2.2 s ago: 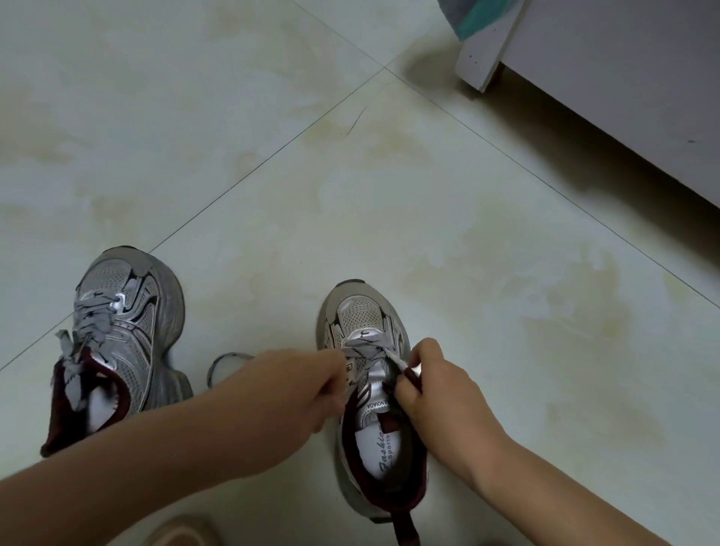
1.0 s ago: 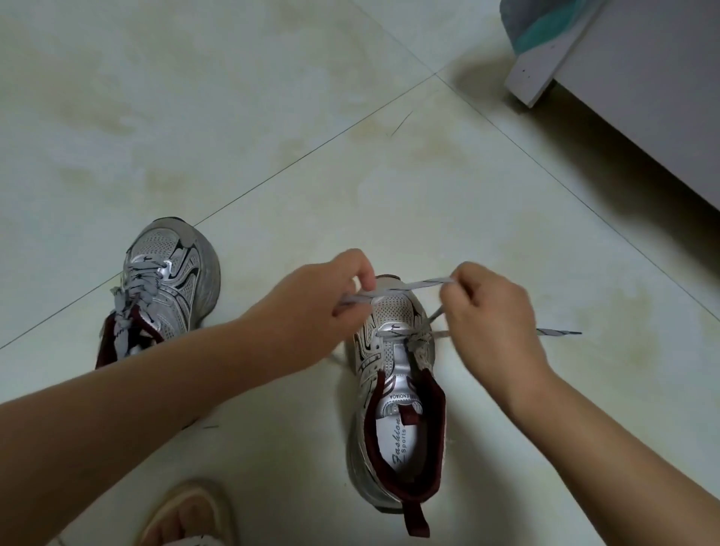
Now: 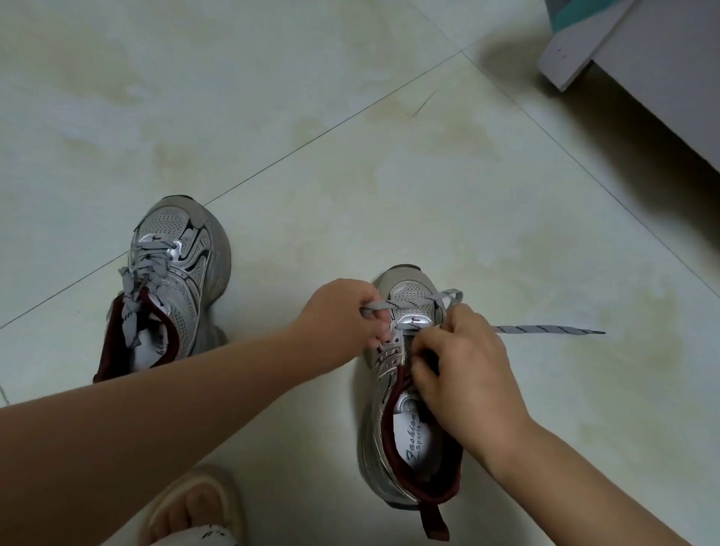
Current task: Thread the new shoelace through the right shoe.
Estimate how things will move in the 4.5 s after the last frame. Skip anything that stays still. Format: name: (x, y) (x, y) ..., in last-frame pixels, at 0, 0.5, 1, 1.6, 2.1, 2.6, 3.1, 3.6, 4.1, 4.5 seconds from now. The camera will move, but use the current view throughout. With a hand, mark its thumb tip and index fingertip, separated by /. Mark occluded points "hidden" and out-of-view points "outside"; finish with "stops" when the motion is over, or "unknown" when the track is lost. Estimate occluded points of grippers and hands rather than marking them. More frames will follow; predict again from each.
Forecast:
gray striped shoelace: (428, 302) (429, 304) (428, 298) (428, 298) (424, 296) (434, 312) (459, 339) (501, 310) (533, 271) (519, 302)
left hand: (386, 329)/(389, 325) (394, 341)/(394, 339) (398, 333)/(387, 331) (406, 338)/(386, 331) (385, 335)/(383, 323) (407, 341)/(391, 336) (413, 345)/(407, 312) (398, 344)/(403, 338) (447, 318)/(437, 312) (460, 348)/(433, 347)
right hand: (417, 355)/(418, 355) (400, 343)/(399, 342) (401, 345)/(394, 338) (400, 342)/(390, 336) (406, 333)/(405, 341) (464, 316)/(476, 329) (507, 325)/(508, 335) (638, 236)/(675, 295) (573, 214)/(535, 260) (556, 276)/(548, 287)

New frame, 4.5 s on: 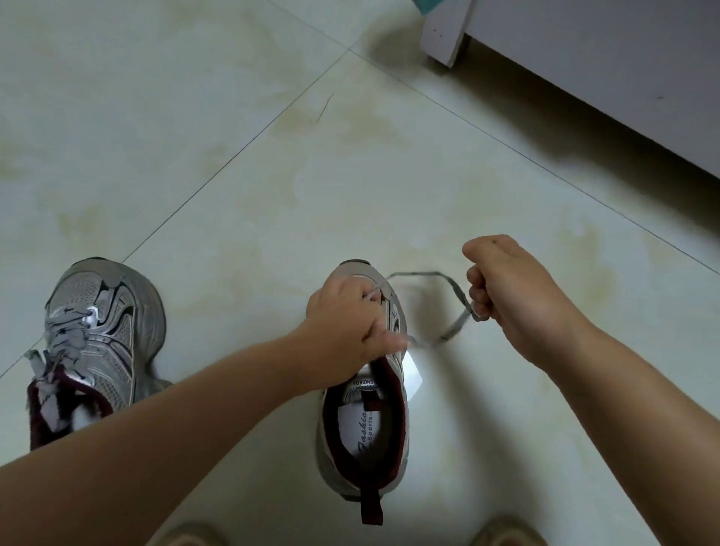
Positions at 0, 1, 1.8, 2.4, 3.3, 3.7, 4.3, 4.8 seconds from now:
gray striped shoelace: (439, 279) (374, 331) (376, 328) (376, 331) (372, 326) (332, 329) (367, 341) (370, 345)
left hand: (399, 337)/(371, 343) (375, 350)/(380, 338) (375, 338)/(380, 330) (381, 354)/(379, 353) (368, 332)/(373, 337) (223, 226)/(210, 254) (366, 344)/(358, 338) (365, 356)/(358, 343)
right hand: (463, 246)/(460, 258) (386, 336)/(375, 336) (381, 341)/(384, 339) (395, 335)/(382, 329) (361, 334)/(377, 332) (367, 353)/(389, 311) (387, 345)/(388, 358) (378, 340)/(401, 355)

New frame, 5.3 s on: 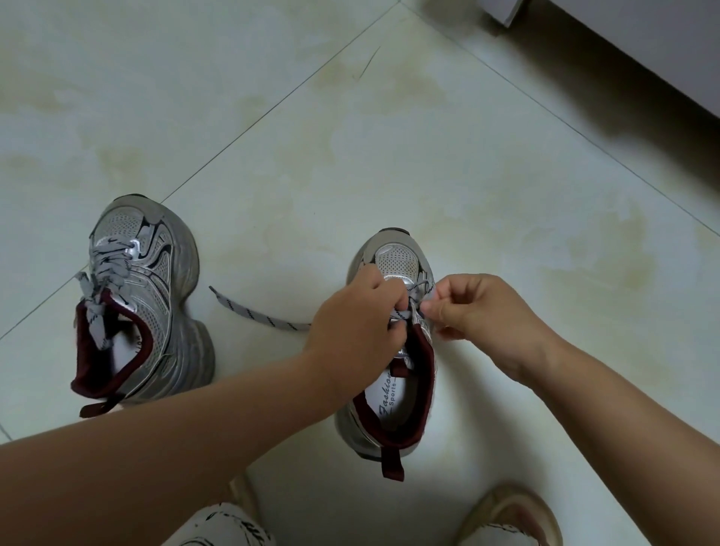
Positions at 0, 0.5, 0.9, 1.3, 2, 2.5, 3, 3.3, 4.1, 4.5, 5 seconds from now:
silver sneaker with maroon lining: (389, 347) (389, 345) (389, 345) (378, 352) (378, 350) (378, 350) (378, 350) (378, 350) (375, 351) (372, 350) (367, 349)
gray striped shoelace: (411, 302) (415, 298) (413, 298) (397, 308) (413, 296) (377, 306) (385, 286) (377, 259) (357, 265) (344, 262) (378, 295)
left hand: (395, 315)/(398, 306) (409, 306)/(411, 292) (397, 322)/(390, 323) (395, 327)/(393, 319) (322, 285)/(333, 272) (351, 293)/(354, 302) (320, 289)/(315, 310) (328, 283)/(331, 304) (330, 293)/(325, 301) (360, 316)/(345, 305) (350, 326)/(319, 319)
right hand: (420, 306)/(429, 314) (426, 288)/(423, 278) (430, 285)/(425, 280) (391, 344)/(400, 308) (479, 245)/(470, 269) (413, 309)/(437, 241) (403, 204)/(410, 255) (359, 257)/(381, 232) (367, 318)/(359, 311) (367, 318)/(359, 331) (514, 248)/(506, 265)

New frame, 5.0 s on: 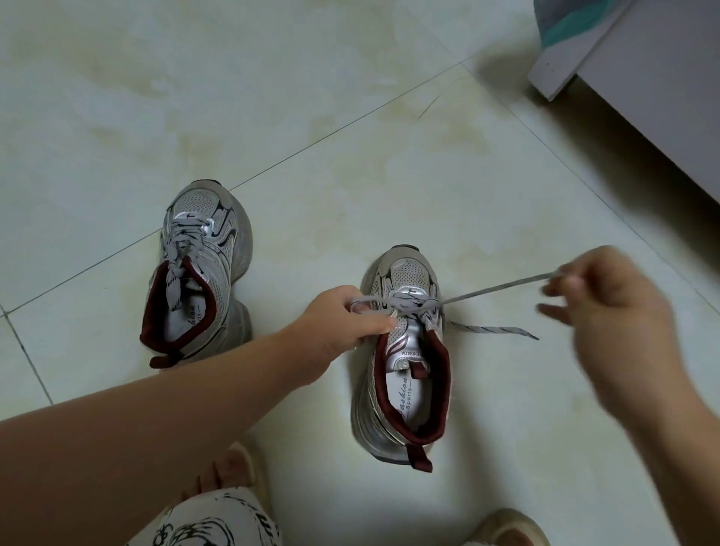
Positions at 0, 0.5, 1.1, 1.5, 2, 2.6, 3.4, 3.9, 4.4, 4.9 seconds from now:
silver sneaker with maroon lining: (403, 355) (402, 358) (410, 363) (423, 360) (422, 357) (416, 357) (407, 371) (401, 368) (391, 364) (401, 350)
gray striped shoelace: (433, 303) (459, 305) (504, 280) (483, 302) (412, 311) (423, 302) (430, 321) (392, 324) (389, 326) (397, 308)
left hand: (399, 327)/(371, 317) (376, 328)/(371, 322) (437, 297)/(433, 300) (473, 311)/(441, 326) (293, 257)/(264, 258) (421, 328)/(425, 327) (388, 297)/(384, 289) (382, 327)/(381, 321) (393, 352)/(369, 355) (384, 361)/(373, 336)
right hand: (561, 281)/(558, 292) (712, 195)/outside (575, 199)/(561, 189) (560, 256)/(537, 254) (467, 306)/(455, 305) (446, 317)/(425, 320) (418, 342)/(449, 297) (408, 328)/(417, 343) (402, 318)/(408, 324) (421, 302)/(432, 308)

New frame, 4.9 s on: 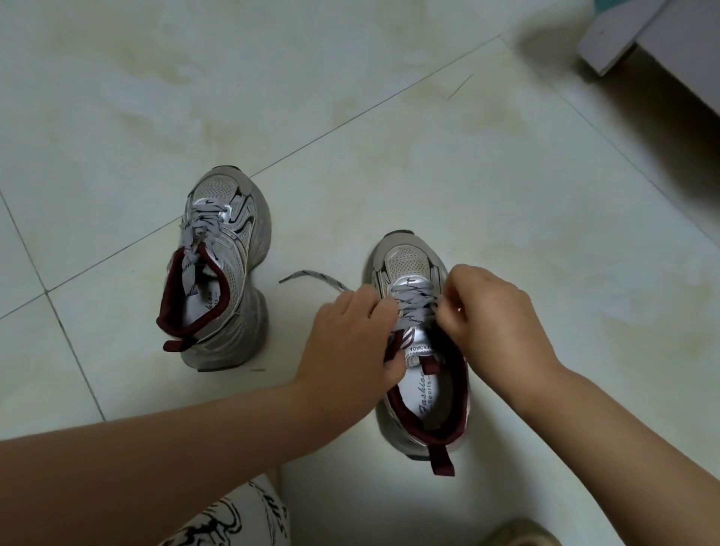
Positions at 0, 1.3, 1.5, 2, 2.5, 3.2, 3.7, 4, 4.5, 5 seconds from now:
silver sneaker with maroon lining: (414, 347) (415, 349) (416, 349) (419, 350) (417, 350) (412, 360) (405, 359) (401, 356) (399, 356) (395, 358)
gray striped shoelace: (412, 302) (423, 305) (426, 308) (438, 308) (450, 312) (436, 328) (427, 322) (414, 310) (426, 284) (399, 287)
left hand: (396, 357)/(386, 331) (376, 375)/(404, 331) (377, 376)/(402, 329) (387, 367)/(407, 320) (436, 313)/(432, 316) (458, 321)/(455, 321) (376, 333)/(391, 317) (394, 284)/(385, 290) (374, 295)/(358, 305) (375, 320)/(376, 320)
right hand: (437, 297)/(449, 303) (443, 307)/(452, 325) (444, 325)/(451, 335) (465, 311)/(461, 313) (470, 304)/(458, 290) (432, 346)/(428, 305) (536, 291)/(533, 295) (399, 330)/(419, 249) (474, 253)/(461, 275) (422, 326)/(418, 335)

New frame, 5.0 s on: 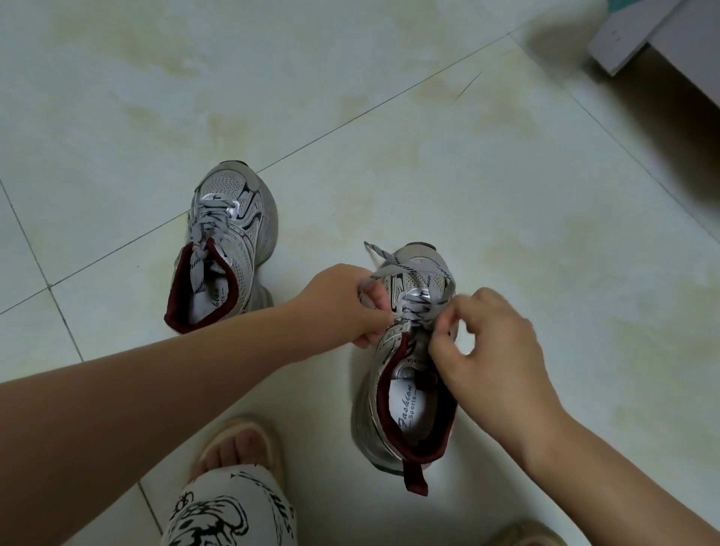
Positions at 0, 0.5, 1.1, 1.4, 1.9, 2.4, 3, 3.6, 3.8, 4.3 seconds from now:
silver sneaker with maroon lining: (406, 358) (406, 359) (408, 359) (409, 362) (410, 368) (420, 377) (426, 377) (430, 376) (428, 376) (445, 384)
gray striped shoelace: (411, 287) (419, 293) (408, 291) (408, 294) (473, 313) (473, 320) (462, 311) (469, 340) (490, 332) (466, 345)
left hand: (385, 319)/(387, 320) (386, 309)/(381, 324) (407, 327)/(408, 322) (407, 337)/(389, 320) (397, 328)/(380, 317) (416, 349)/(398, 347) (413, 302)/(431, 286) (410, 332)/(410, 328) (466, 331)/(469, 328) (545, 298)/(527, 341)
right hand: (435, 327)/(431, 336) (410, 341)/(401, 347) (407, 331)/(407, 351) (432, 320)/(430, 334) (647, 258)/(653, 266) (608, 189)/(605, 188) (548, 232)/(543, 223) (577, 294)/(567, 288) (629, 274)/(623, 269) (492, 305)/(499, 334)

